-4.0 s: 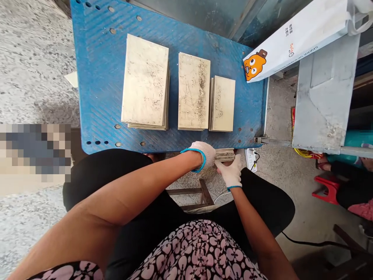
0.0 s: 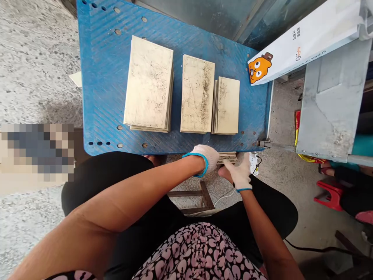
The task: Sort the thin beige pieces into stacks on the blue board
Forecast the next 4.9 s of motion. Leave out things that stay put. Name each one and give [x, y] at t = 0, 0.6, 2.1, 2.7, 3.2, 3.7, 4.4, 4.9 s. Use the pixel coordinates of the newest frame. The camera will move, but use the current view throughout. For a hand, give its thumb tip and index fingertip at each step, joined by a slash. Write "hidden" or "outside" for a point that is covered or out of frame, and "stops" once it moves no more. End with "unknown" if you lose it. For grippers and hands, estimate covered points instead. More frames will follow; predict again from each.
small thin beige rectangular piece: hidden hidden [238, 134] [233, 103] [230, 103] [227, 104] stops
left hand: [212, 166]/[211, 160] [216, 163]/[212, 158] [233, 133]/[224, 144] [220, 160]/[214, 157] [212, 163]/[210, 159] [214, 165]/[211, 161] [214, 161]/[212, 157] [212, 165]/[212, 160]
right hand: [225, 159]/[246, 152] [214, 161]/[238, 157] [220, 147]/[245, 133] [220, 114]/[245, 102] unknown

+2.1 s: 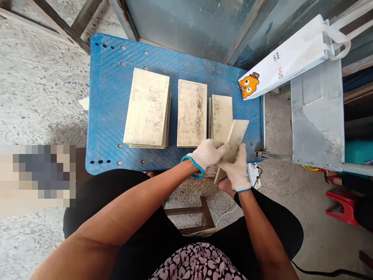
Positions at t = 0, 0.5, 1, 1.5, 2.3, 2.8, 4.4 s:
small thin beige rectangular piece: [233, 147] [227, 117] [224, 118] stops
left hand: [227, 147]/[220, 158] [216, 174]/[212, 171] [209, 178]/[207, 173] [211, 179]/[209, 175] [212, 174]/[210, 170] [209, 179]/[210, 174] unknown
right hand: [217, 160]/[241, 145] [215, 128]/[239, 116] unknown

